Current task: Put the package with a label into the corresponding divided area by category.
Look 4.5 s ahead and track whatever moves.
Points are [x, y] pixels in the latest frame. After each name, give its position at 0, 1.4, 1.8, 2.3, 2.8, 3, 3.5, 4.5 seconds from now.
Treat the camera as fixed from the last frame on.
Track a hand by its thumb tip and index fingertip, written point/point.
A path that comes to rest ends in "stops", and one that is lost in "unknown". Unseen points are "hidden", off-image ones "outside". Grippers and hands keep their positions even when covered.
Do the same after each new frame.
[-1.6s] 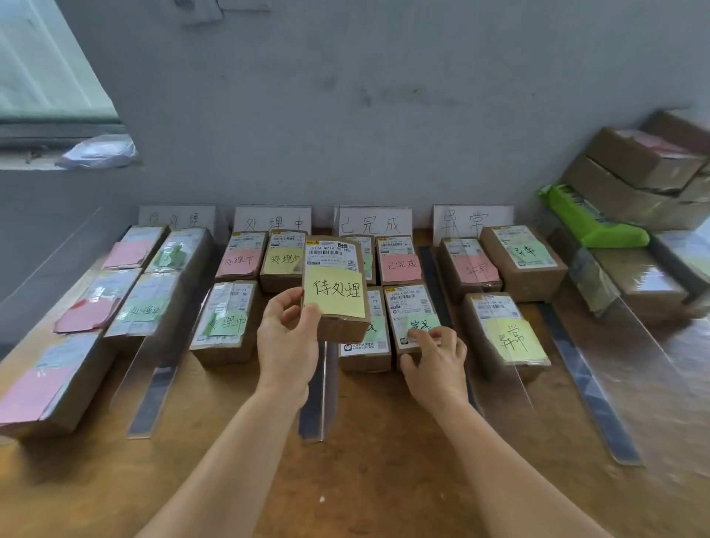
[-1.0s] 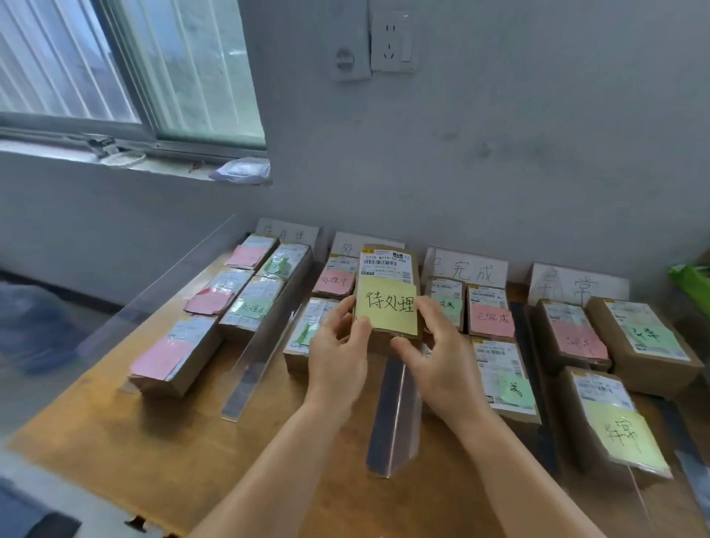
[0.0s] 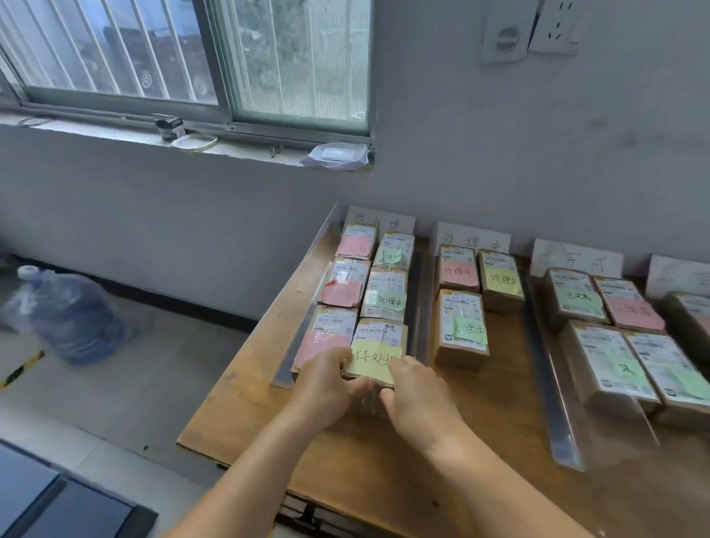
small box with yellow 待处理 note: [376, 353] [362, 355] stops
left hand: [370, 380]/[362, 369] [450, 371]/[456, 302] [687, 475]/[686, 382] outside outside outside outside outside
right hand: [385, 381]/[384, 372] [452, 389]/[479, 321] [685, 494]/outside outside outside outside outside outside

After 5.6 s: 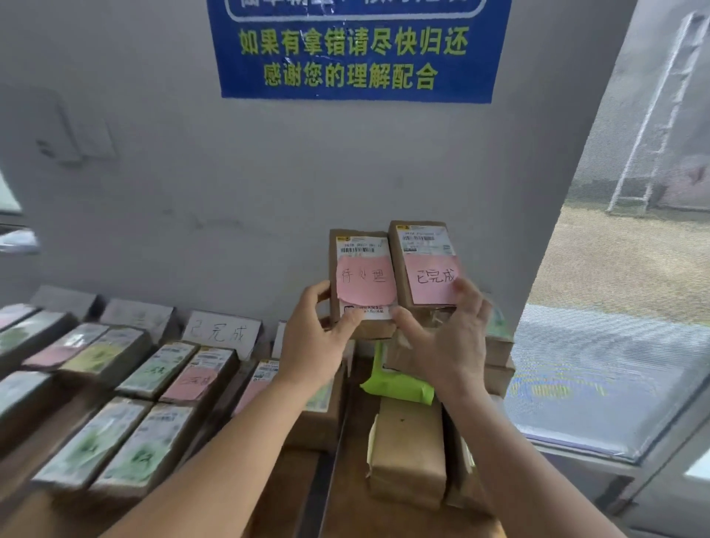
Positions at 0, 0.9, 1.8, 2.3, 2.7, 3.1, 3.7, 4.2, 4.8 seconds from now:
small box with pink 待处理 note: [364, 282] outside outside outside outside outside outside outside outside
small box with pink 已完成 note: [427, 270] [95, 370] [59, 429] outside outside outside [26, 526] stops
left hand: [363, 306]/[336, 280] outside outside outside outside outside outside outside outside
right hand: [394, 309]/[454, 277] outside/[52, 408] outside outside outside outside outside outside outside

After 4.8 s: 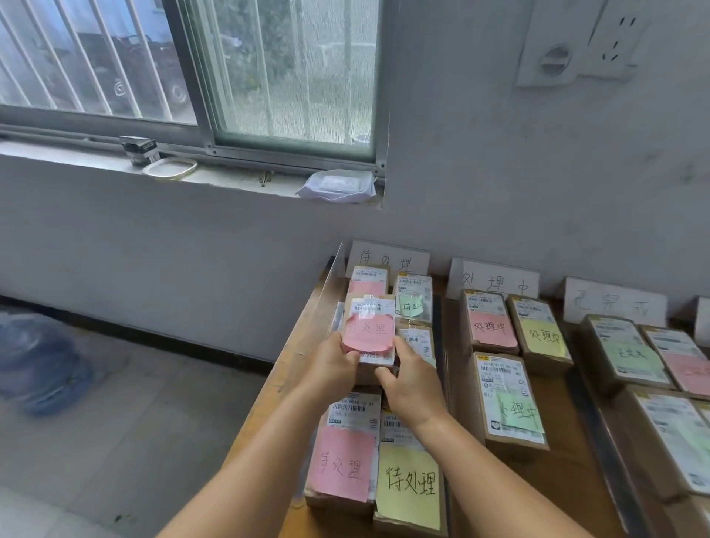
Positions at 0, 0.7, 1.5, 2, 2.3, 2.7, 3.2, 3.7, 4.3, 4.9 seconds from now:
left hand: [356, 348]/[361, 345] [446, 395]/[429, 332] outside outside outside outside outside outside outside outside
right hand: [376, 364]/[377, 338] [456, 401]/[487, 341] outside outside outside outside outside outside outside outside

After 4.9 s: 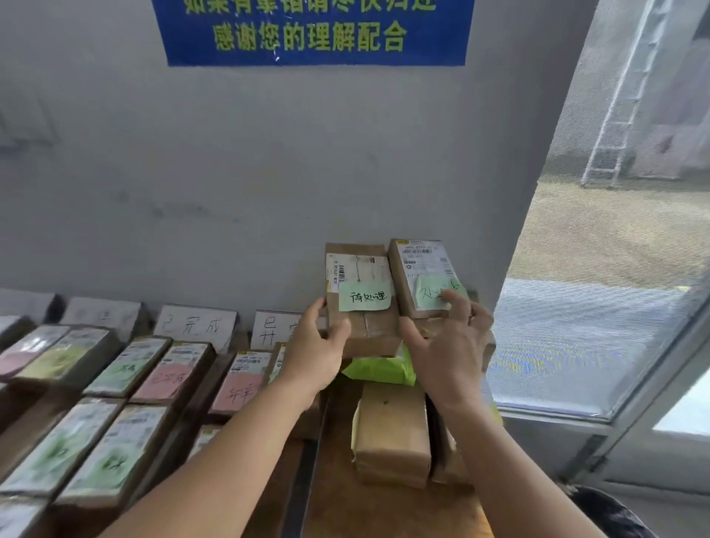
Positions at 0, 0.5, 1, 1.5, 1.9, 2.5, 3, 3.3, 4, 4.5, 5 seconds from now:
taped box with green 待处理 note: [362, 296] [228, 333] outside outside outside outside outside outside outside outside outside
small box with shipping label and green 处理中 note: [427, 282] [299, 315] outside outside outside outside outside outside stops
left hand: [344, 314]/[323, 292] [170, 380]/[155, 342] outside outside outside outside outside outside outside outside outside
right hand: [403, 320]/[439, 292] [252, 377]/[295, 337] outside outside outside outside outside outside outside outside outside

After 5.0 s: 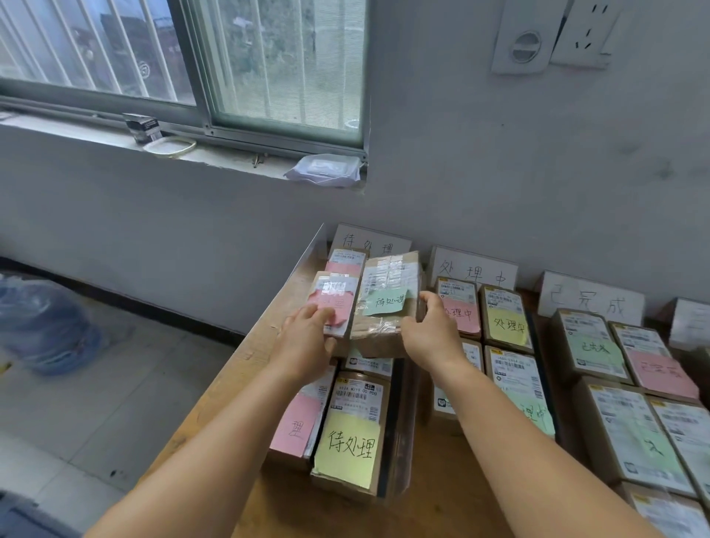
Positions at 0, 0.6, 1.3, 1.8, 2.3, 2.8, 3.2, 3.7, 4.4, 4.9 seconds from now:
left hand: [332, 334]/[335, 308] [314, 331]/[329, 308] [325, 343]/[338, 298] [412, 399]/[420, 337] outside/[676, 453] outside outside outside outside outside
right hand: [405, 314]/[417, 288] [389, 331]/[392, 316] [373, 352]/[400, 301] [443, 409]/[482, 350] outside outside outside outside outside outside

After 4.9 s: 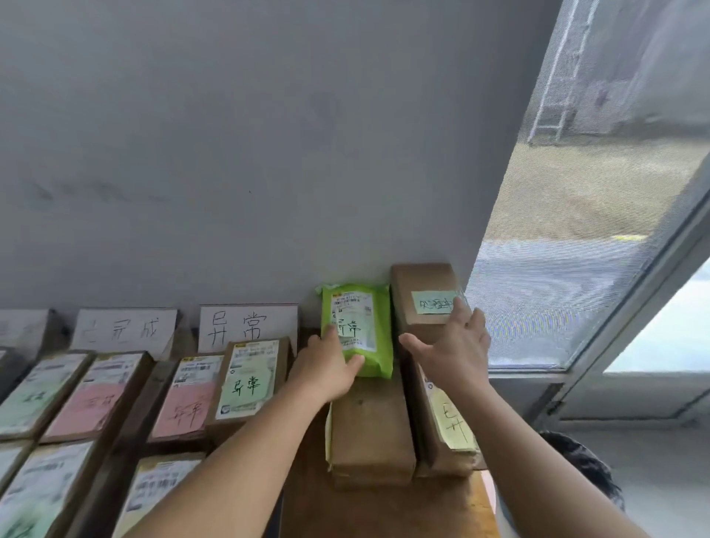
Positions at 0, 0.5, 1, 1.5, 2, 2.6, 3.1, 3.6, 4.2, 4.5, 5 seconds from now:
bright green mailer bag: [357, 326] [363, 328] [361, 326] [349, 306] [264, 333] [170, 517] outside outside outside outside outside
plain brown box with green 处理中 note: [427, 300] [427, 300] [424, 298] [419, 280] [365, 294] [303, 440] [330, 462] [314, 458] [278, 452] [184, 451] outside
left hand: [363, 351]/[334, 324] [378, 356]/[343, 316] [367, 352]/[331, 318] [353, 343]/[342, 327] [266, 395]/[246, 363] outside outside outside outside/[180, 529] outside/[61, 522] outside
right hand: [402, 334]/[462, 297] [395, 323]/[459, 296] [396, 326]/[449, 300] [390, 312]/[446, 284] [321, 352]/[397, 301] outside/[335, 478] outside/[365, 493] outside/[346, 472] outside/[309, 460] outside/[209, 468] outside

